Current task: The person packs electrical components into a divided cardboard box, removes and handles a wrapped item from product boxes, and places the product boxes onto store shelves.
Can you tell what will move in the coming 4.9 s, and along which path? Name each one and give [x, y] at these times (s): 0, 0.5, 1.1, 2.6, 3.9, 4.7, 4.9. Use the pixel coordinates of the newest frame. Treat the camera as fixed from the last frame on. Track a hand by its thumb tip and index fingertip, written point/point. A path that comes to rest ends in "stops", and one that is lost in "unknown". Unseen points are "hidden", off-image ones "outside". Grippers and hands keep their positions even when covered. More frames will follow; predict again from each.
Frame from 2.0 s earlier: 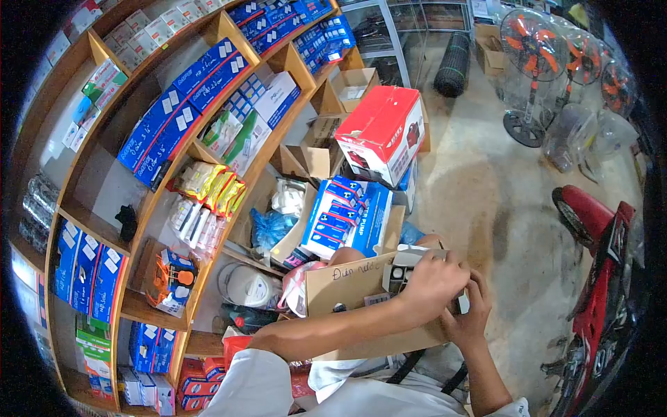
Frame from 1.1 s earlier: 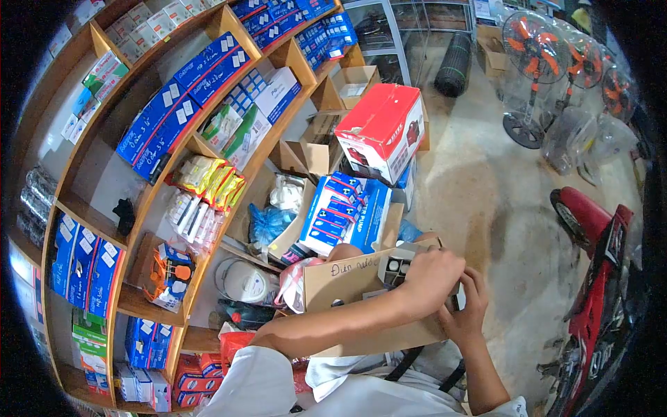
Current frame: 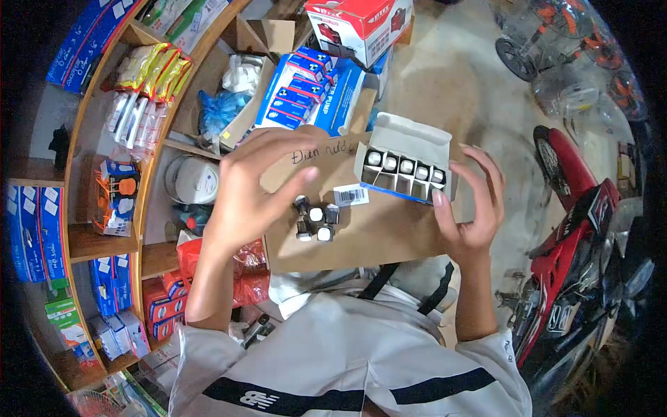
black switch with white button: [331, 215] [325, 216] [398, 222] [403, 189] [402, 190] stops
left hand: [308, 176]/[312, 147] [322, 244]/[319, 203] [326, 203]/[325, 179] [368, 206]/[381, 188] [373, 207]/[385, 188] [380, 203]/[389, 177] [378, 204]/[394, 180]
right hand: [439, 191]/[454, 166] [335, 232]/[333, 200] [388, 237]/[407, 214] [399, 204]/[409, 181] [400, 206]/[406, 186] [406, 207]/[407, 187] [406, 209]/[409, 191]

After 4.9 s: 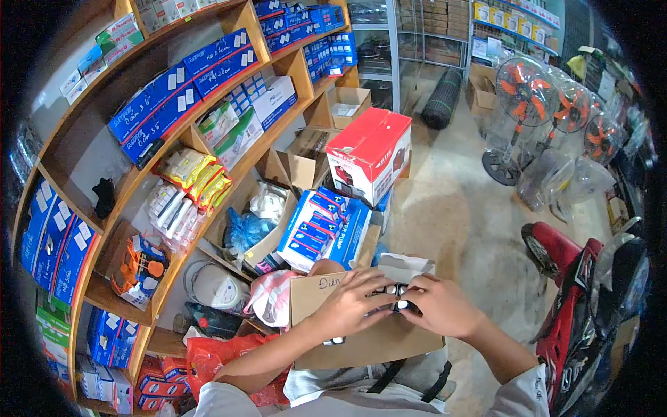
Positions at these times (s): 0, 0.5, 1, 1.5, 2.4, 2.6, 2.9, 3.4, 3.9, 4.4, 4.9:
left hand: [385, 314]/[396, 297] [390, 315]/[399, 298] [390, 304]/[400, 291] [389, 302]/[399, 291] [386, 304]/[398, 290] [386, 303]/[397, 290] [385, 302]/[396, 287] [384, 305]/[395, 286] stops
right hand: [406, 315]/[407, 303] [406, 311]/[409, 297] [410, 313]/[408, 300] [412, 309]/[411, 298] [408, 312]/[411, 303] [408, 311]/[412, 305] [409, 316]/[408, 302] [407, 307]/[412, 301] [409, 302]/[412, 300] [353, 347]/[353, 334] [350, 353]/[351, 339]

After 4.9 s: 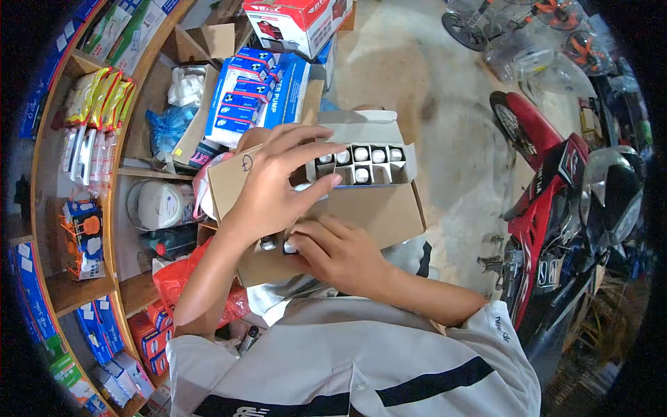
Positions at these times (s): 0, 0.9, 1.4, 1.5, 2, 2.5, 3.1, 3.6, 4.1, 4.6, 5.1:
black switch with white button: [291, 245] [345, 173] [346, 178] [346, 180] [346, 179] [346, 177] [345, 184] stops
black switch with white button: hidden hidden hidden hidden hidden hidden [275, 216] [286, 213] [333, 181] [334, 186] [335, 191]
left hand: [333, 179]/[339, 147] [313, 176]/[328, 151] unknown
right hand: [302, 258]/[298, 239] [347, 188]/[352, 173] [352, 192]/[351, 177] [354, 193]/[352, 178] [351, 192]/[353, 170] [349, 199]/[354, 174] [376, 147]/[377, 108] [381, 149]/[379, 123] [380, 154]/[381, 130] [378, 158]/[382, 136] [382, 160]/[384, 141]

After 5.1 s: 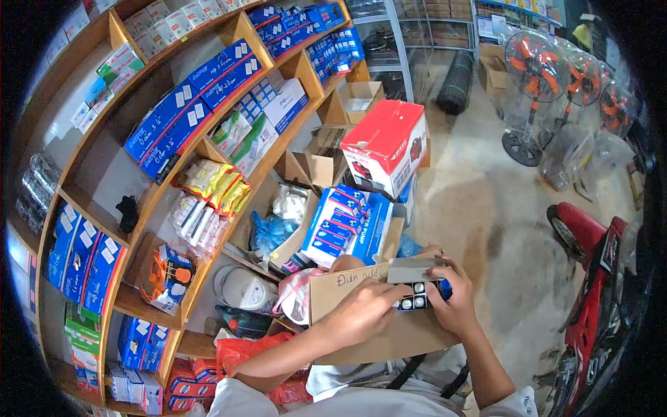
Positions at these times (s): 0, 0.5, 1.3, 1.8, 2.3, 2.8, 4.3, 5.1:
black switch with white button: hidden hidden hidden hidden hidden hidden [358, 309] [410, 291]
left hand: [394, 312]/[410, 292] [393, 306]/[400, 291] [390, 313]/[389, 298] [389, 316]/[386, 310] [393, 315]/[386, 307] [390, 315]/[387, 306] [362, 316]/[361, 307] [403, 268]/[417, 301]
right hand: [430, 285]/[433, 272] [430, 285]/[432, 272] [430, 287]/[432, 274] [428, 288]/[432, 277] [429, 290]/[433, 276] [428, 290]/[430, 277] [443, 285]/[438, 269] [450, 275]/[452, 258]

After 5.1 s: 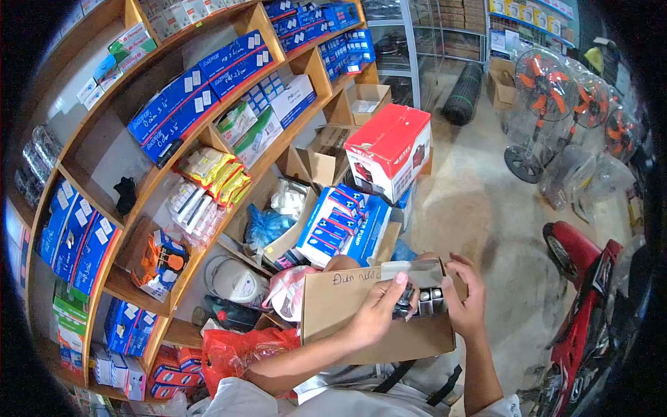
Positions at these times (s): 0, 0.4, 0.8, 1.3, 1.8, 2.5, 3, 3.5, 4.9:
black switch with white button: [406, 295] [410, 304] [421, 302] [423, 305] [426, 306] [422, 309] [419, 310] [421, 303] [443, 296]
black switch with white button: [400, 310] [401, 315] [405, 328] [406, 329] [406, 330] [403, 331] [401, 331] [399, 327] hidden
left hand: [402, 272]/[413, 306] [405, 278]/[422, 305] [412, 290]/[415, 320] [412, 295]/[410, 326] [413, 299]/[413, 329] [411, 303]/[409, 331] [408, 300]/[406, 330] [404, 297]/[409, 322] [408, 311]/[404, 299]
right hand: [446, 283]/[450, 266] [405, 322]/[415, 287] [412, 312]/[415, 287] [414, 311]/[416, 288] [416, 311]/[415, 292] [410, 320]/[415, 295] [412, 313]/[408, 299] [411, 305]/[408, 291] [438, 298]/[442, 289]

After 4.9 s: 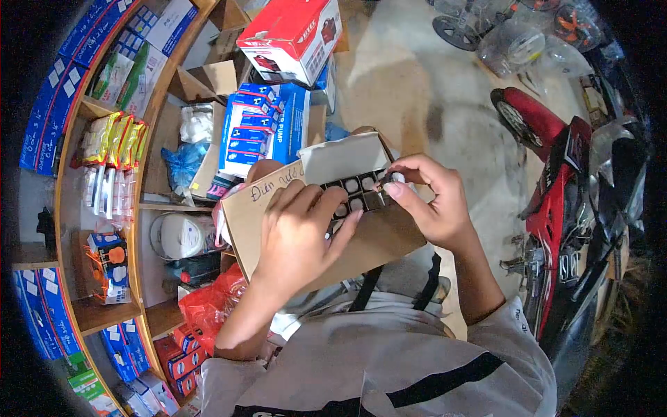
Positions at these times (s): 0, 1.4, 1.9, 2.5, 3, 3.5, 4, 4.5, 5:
small blue and white divided box: [350, 188] [350, 187] [350, 187] [350, 187] [350, 187] [350, 187] [350, 187] [362, 181] [358, 184]
black switch with white button: [393, 180] [372, 201] [372, 201] [372, 201] [372, 201] [372, 201] [372, 201] hidden hidden
black switch with white button: hidden [303, 236] [333, 245] [341, 270] [329, 288] [341, 275] [380, 218] [389, 194] [401, 194]
left hand: [350, 213]/[339, 199] [239, 205]/[319, 182] [260, 239]/[320, 188] [349, 288]/[359, 255] [317, 269]/[347, 261] [361, 285]/[349, 246] [386, 225]/[379, 204] [395, 204]/[393, 181] [395, 208]/[402, 185]
right hand: [386, 188]/[389, 172] [345, 259]/[337, 223] [332, 263]/[322, 220] [343, 264]/[340, 276] [331, 283]/[318, 286] [351, 258]/[335, 287] [427, 201]/[431, 224] [404, 176]/[412, 179] [407, 181]/[410, 173]

